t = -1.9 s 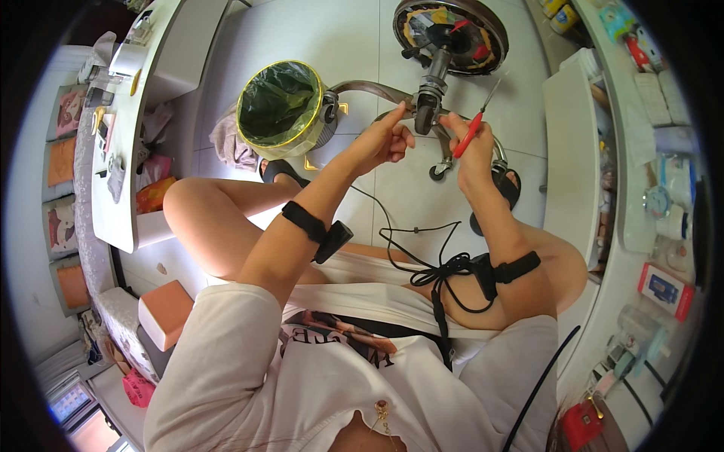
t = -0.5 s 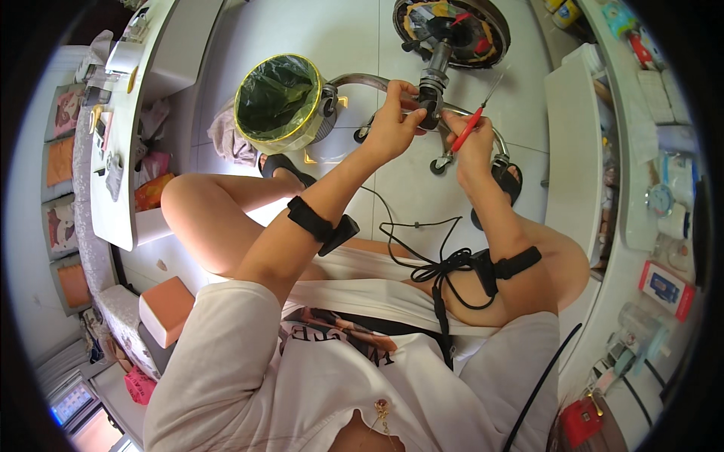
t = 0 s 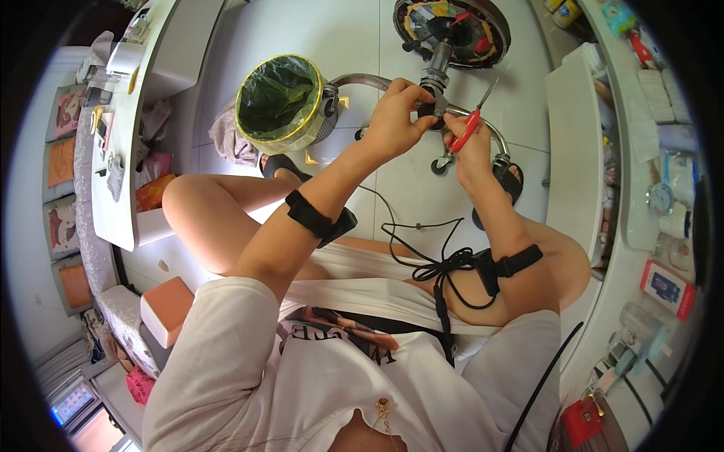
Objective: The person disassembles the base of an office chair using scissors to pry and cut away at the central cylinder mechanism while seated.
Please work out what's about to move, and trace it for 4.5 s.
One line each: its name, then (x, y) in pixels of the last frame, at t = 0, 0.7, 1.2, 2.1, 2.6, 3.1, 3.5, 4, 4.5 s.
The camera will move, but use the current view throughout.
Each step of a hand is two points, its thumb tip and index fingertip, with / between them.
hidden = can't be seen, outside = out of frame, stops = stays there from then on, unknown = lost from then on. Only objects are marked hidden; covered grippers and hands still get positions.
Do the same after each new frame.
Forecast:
red-handled scissors: (474, 118) (473, 118) (472, 117) (467, 109) (459, 105) (457, 104) (462, 115) stops
black chair caster wheel: (431, 111) (435, 112) (435, 112) (427, 103) (420, 99) (412, 104) (424, 108) stops
left hand: (431, 118)/(430, 102) (426, 110)/(427, 106) (423, 104)/(421, 101) (411, 101)/(407, 100) (409, 106)/(405, 107) (418, 120)/(417, 129) (426, 135)/(423, 139) (430, 141)/(431, 144) (348, 99)/(352, 106)
right hand: (446, 115)/(458, 120) (445, 114)/(458, 119) (442, 116)/(455, 119) (439, 103)/(451, 112) (419, 112)/(445, 104) (417, 110)/(451, 105) (436, 121)/(451, 118) (431, 123)/(451, 116) (440, 119)/(461, 111)

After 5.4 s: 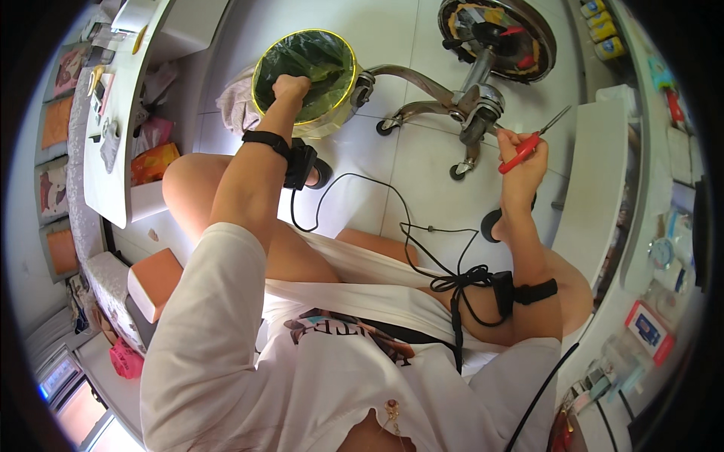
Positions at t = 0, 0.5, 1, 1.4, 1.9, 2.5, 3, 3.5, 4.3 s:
red-handled scissors: (532, 141) (503, 154) (414, 123) (448, 135) (448, 136) (450, 139) (455, 138) (459, 139) (450, 138)
left hand: (305, 76)/(298, 82) (466, 120)/(455, 94) (435, 112)/(439, 113) (466, 112)/(471, 130) (468, 113)/(471, 128) (473, 119)/(473, 126) (482, 117)/(477, 128) (480, 115)/(481, 132) (474, 131)/(472, 119)
right hand: (501, 133)/(517, 136) (474, 149)/(496, 138) (487, 149)/(501, 134) (481, 140)/(484, 131) (480, 138)/(484, 135) (485, 130)/(490, 127) (490, 127)/(494, 124) (494, 123)/(499, 122) (489, 134)/(493, 128)

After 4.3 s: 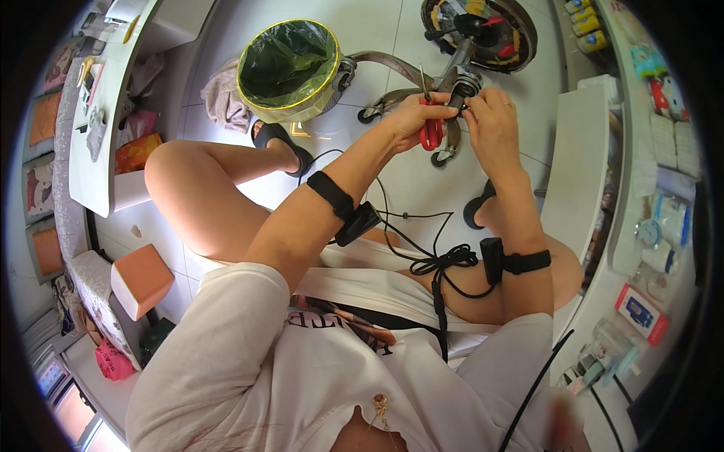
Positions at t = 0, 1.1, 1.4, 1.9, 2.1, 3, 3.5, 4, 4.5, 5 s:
left hand: (454, 110)/(452, 101) (463, 101)/(460, 111) (461, 99)/(459, 112) (457, 108)/(449, 108) (456, 108)/(448, 107) (478, 104)/(479, 109) (486, 114)/(478, 121) (460, 103)/(456, 115) (452, 101)/(454, 109) (453, 99)/(453, 108)
right hand: (469, 113)/(472, 106) (476, 105)/(479, 102) (481, 105)/(484, 101) (484, 106)/(486, 104) (489, 103)/(492, 102) (312, 41)/(313, 26) (313, 24)/(316, 11) (492, 113)/(492, 97) (468, 121)/(470, 104) (465, 118)/(465, 115)

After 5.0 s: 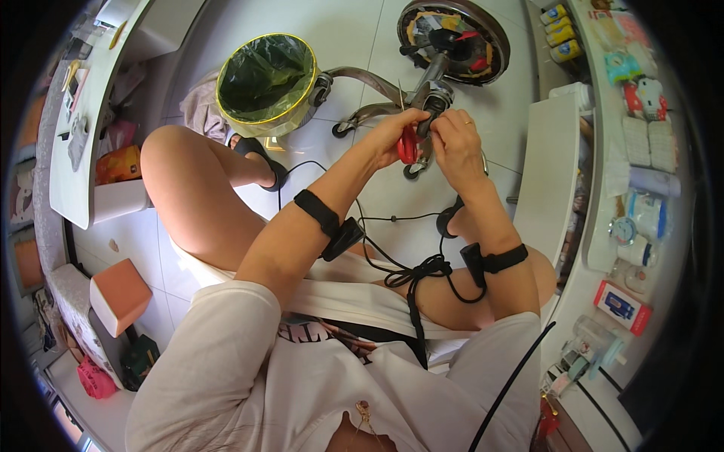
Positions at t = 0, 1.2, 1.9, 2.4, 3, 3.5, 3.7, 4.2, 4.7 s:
right hand: (436, 131)/(437, 128) (439, 132)/(442, 126) (436, 138)/(438, 134) (438, 135)/(443, 126) (440, 131)/(443, 128) (443, 125)/(443, 120) (456, 112)/(458, 110) (442, 128)/(451, 132) (437, 129)/(436, 138)

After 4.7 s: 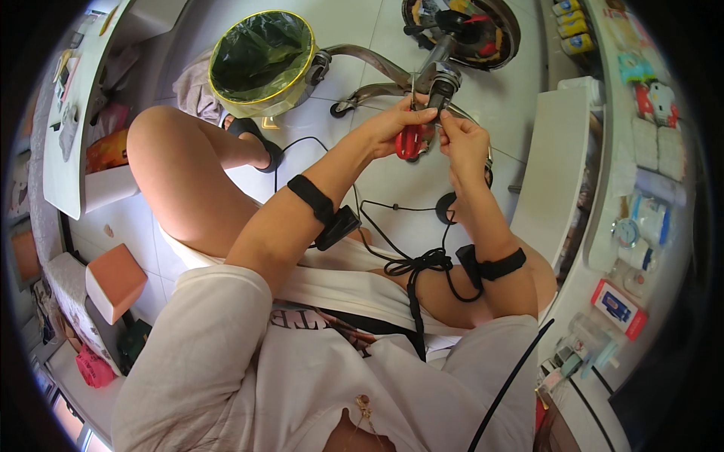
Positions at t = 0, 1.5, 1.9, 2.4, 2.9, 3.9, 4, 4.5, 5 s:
left hand: (435, 110)/(432, 106) (441, 102)/(435, 110) (440, 101)/(436, 110) (439, 103)/(436, 110) (440, 103)/(432, 108) (442, 93)/(423, 110) (442, 94)/(424, 110) (439, 91)/(443, 111) (441, 90)/(447, 112)

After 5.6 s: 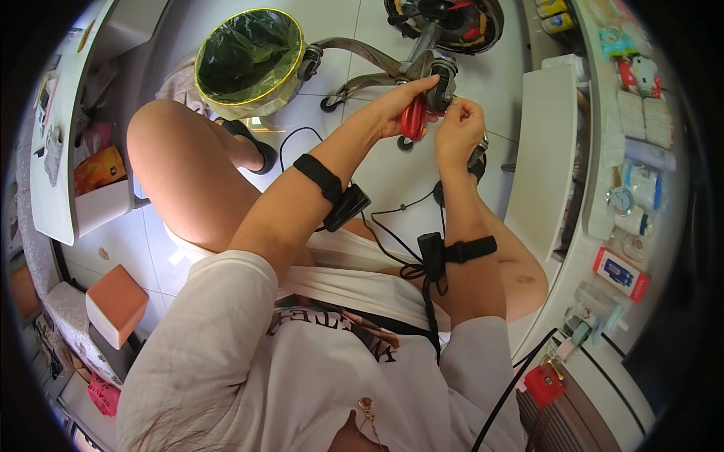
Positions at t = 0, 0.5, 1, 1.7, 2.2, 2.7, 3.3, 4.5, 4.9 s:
left hand: (436, 77)/(445, 99) (440, 80)/(449, 98) (445, 108)/(448, 116) (444, 86)/(445, 102) (433, 80)/(440, 98) stops
right hand: (455, 102)/(455, 104) (426, 55)/(426, 55) (257, 23)/(265, 24) (438, 21)/(444, 15) (444, 99)/(447, 100) (446, 104)/(447, 108) stops

